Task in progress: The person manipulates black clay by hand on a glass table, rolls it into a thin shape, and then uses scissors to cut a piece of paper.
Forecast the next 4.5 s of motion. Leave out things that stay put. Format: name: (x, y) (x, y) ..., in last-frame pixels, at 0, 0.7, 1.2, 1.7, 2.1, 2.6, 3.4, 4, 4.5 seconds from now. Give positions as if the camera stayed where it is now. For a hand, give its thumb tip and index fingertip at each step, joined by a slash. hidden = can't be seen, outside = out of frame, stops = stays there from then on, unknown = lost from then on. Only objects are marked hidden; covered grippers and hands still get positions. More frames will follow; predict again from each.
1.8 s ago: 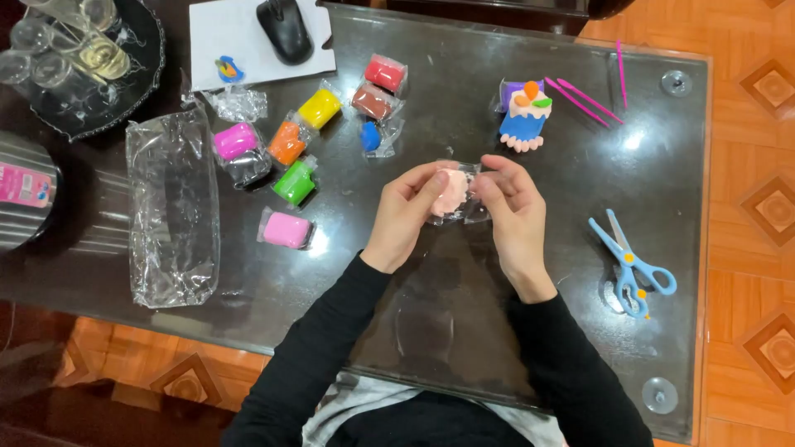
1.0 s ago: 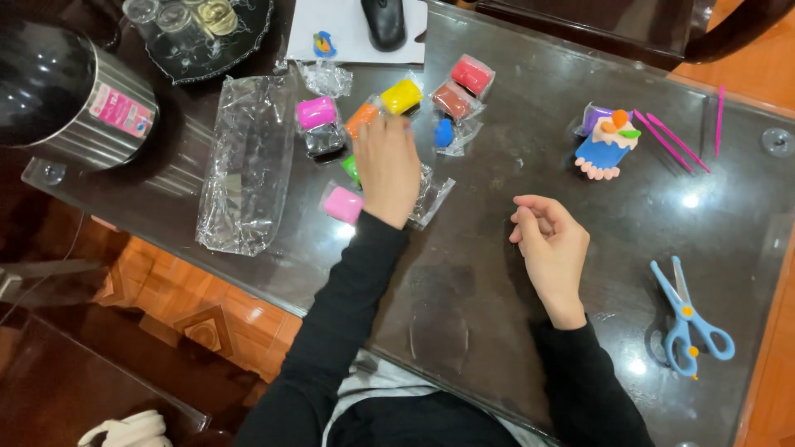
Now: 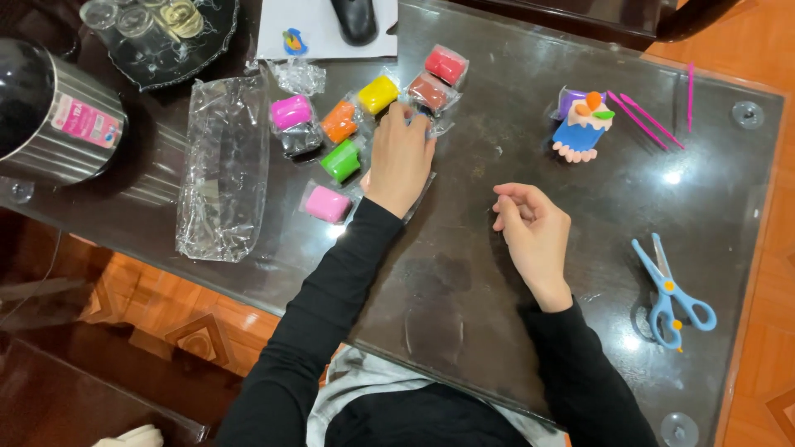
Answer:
black clay packet: (302, 139) (302, 139) (302, 139) (302, 139) (302, 139) (302, 139) (304, 138) (499, 193) (498, 196)
left hand: (430, 140)/(423, 130) (318, 122)/(322, 118) (336, 172)/(332, 153) (347, 177)/(330, 152) (343, 182)/(330, 156) (345, 179)/(330, 154) (311, 158)/(291, 136) (516, 210)/(493, 175) (505, 198)/(507, 175)
right hand: (507, 201)/(499, 192) (505, 203)/(496, 192) (508, 202)/(498, 192) (506, 203)/(496, 192) (507, 202)/(497, 193) (506, 204)/(496, 193) (506, 203)/(498, 193) (520, 201)/(518, 191) (529, 197)/(527, 186)

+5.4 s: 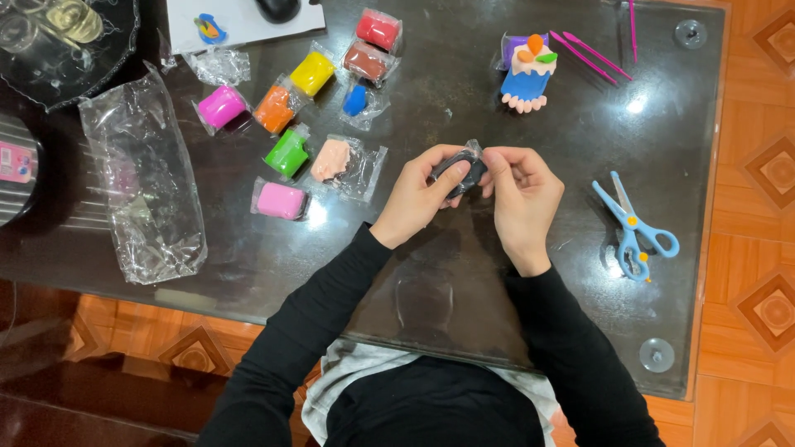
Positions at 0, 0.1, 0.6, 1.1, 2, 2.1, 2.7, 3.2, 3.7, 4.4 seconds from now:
black clay packet: (460, 171) (462, 173) (465, 172) (449, 193) (441, 175) (440, 177) (437, 190) (436, 176) (437, 153) hidden
left hand: (464, 163)/(474, 150) (466, 163)/(476, 151) (464, 161)/(475, 149) (457, 158)/(461, 160) (436, 146)/(436, 158) (436, 147)/(435, 161) (441, 146)/(440, 159) (429, 137)/(435, 143) (449, 160)/(448, 144) (327, 118)/(296, 99)
right hand: (489, 149)/(486, 151) (496, 148)/(491, 150) (493, 146)/(487, 144) (473, 157)/(468, 156) (440, 173)/(445, 157) (438, 175)/(443, 164) (446, 178)/(450, 179) (463, 164)/(467, 162) (454, 173)/(457, 160) (471, 158)/(477, 144)

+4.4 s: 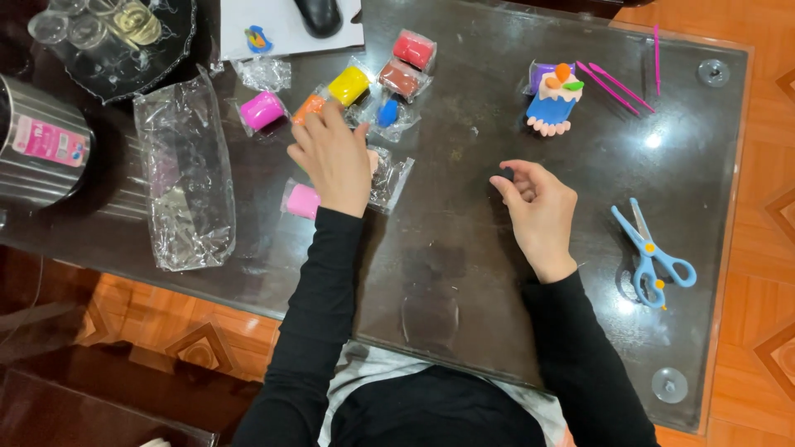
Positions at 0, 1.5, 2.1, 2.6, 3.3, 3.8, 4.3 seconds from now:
brown clay packet: (400, 79) (485, 159) (474, 158) (486, 167) (486, 178) (486, 173) (457, 148)
small piece of brown clay: hidden hidden hidden hidden hidden (513, 173) (557, 157)
left hand: (363, 129)/(337, 110) (496, 170)/(495, 123) (487, 156)/(482, 135) (495, 167)/(500, 150) (500, 175)/(504, 168) (500, 169)/(506, 166) (448, 134)/(458, 138)
right hand: (498, 177)/(504, 163) (510, 167)/(515, 164) (493, 182)/(480, 176) (505, 171)/(512, 155) (499, 181)/(505, 181) (514, 175)/(515, 177) (556, 164)/(558, 157)

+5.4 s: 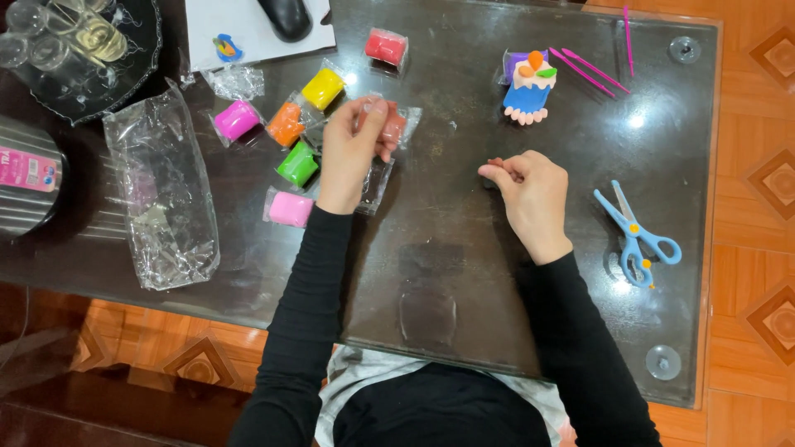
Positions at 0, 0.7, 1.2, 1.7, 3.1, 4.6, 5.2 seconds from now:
brown clay packet: (390, 125) (397, 121) (408, 128) (443, 159) (359, 78) stops
small piece of black clay: (487, 183) (487, 172) hidden hidden hidden (487, 158) (508, 151)
small piece of brown clay: (496, 163) (472, 117) hidden hidden (476, 142) hidden (497, 162)
left hand: (382, 101)/(386, 103) (388, 110)/(389, 104) (401, 116)/(399, 107) (456, 154)/(454, 138) (362, 65)/(343, 67) (481, 161)/(484, 153) (490, 158)/(492, 151)
right hand: (482, 167)/(495, 173) (489, 172)/(490, 158) (461, 145)/(470, 126) (466, 156)/(468, 142) (479, 152)/(474, 134) (480, 166)/(489, 144) (517, 147)/(513, 148)

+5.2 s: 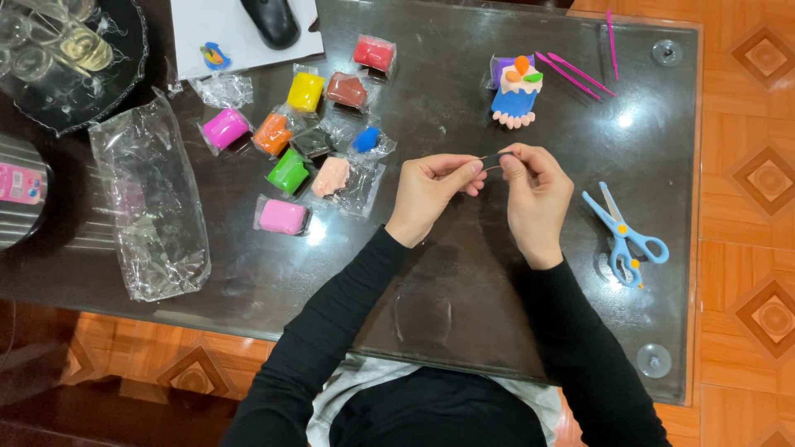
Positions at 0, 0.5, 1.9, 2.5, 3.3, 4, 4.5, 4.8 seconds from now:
small piece of black clay: (496, 156) (473, 155) (481, 168) (491, 166) (473, 165) (477, 157) (477, 167) (519, 150)
left hand: (478, 163)/(480, 157) (474, 160)/(474, 147) (479, 174)/(489, 159) (480, 174)/(480, 166) (471, 174)/(469, 161) (478, 165)/(473, 147) (474, 175)/(473, 162) (466, 165)/(464, 156)
right hand: (504, 152)/(501, 154) (488, 167)/(477, 139) (491, 163)/(484, 152) (507, 155)/(499, 156) (475, 171)/(476, 157) (469, 172)/(476, 163) (482, 170)/(482, 162) (523, 153)/(521, 149)

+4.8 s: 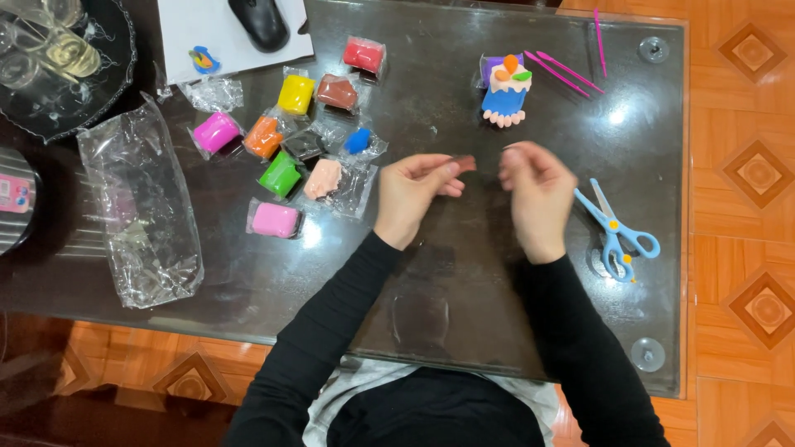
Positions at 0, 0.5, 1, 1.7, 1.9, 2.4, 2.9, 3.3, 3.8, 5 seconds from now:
small piece of black clay: (508, 149) (470, 165) (484, 164) (475, 169) (461, 171) (469, 167) (459, 165) (470, 168) (465, 170) (461, 172)
left hand: (456, 165)/(454, 156) (468, 175)/(463, 167) (462, 170)/(461, 166) (474, 175)/(474, 165) (462, 173)/(470, 170) (455, 166)/(460, 158) (451, 166)/(457, 155) (461, 167)/(476, 166) (457, 170)/(461, 170) (462, 178)/(463, 171)
right hand: (513, 152)/(510, 148) (472, 171)/(475, 150) (487, 164)/(487, 156) (469, 174)/(481, 152) (462, 179)/(463, 163) (480, 166)/(481, 159) (470, 175)/(463, 155) (467, 174)/(473, 152) (468, 172)/(469, 164) (466, 178)/(466, 166)

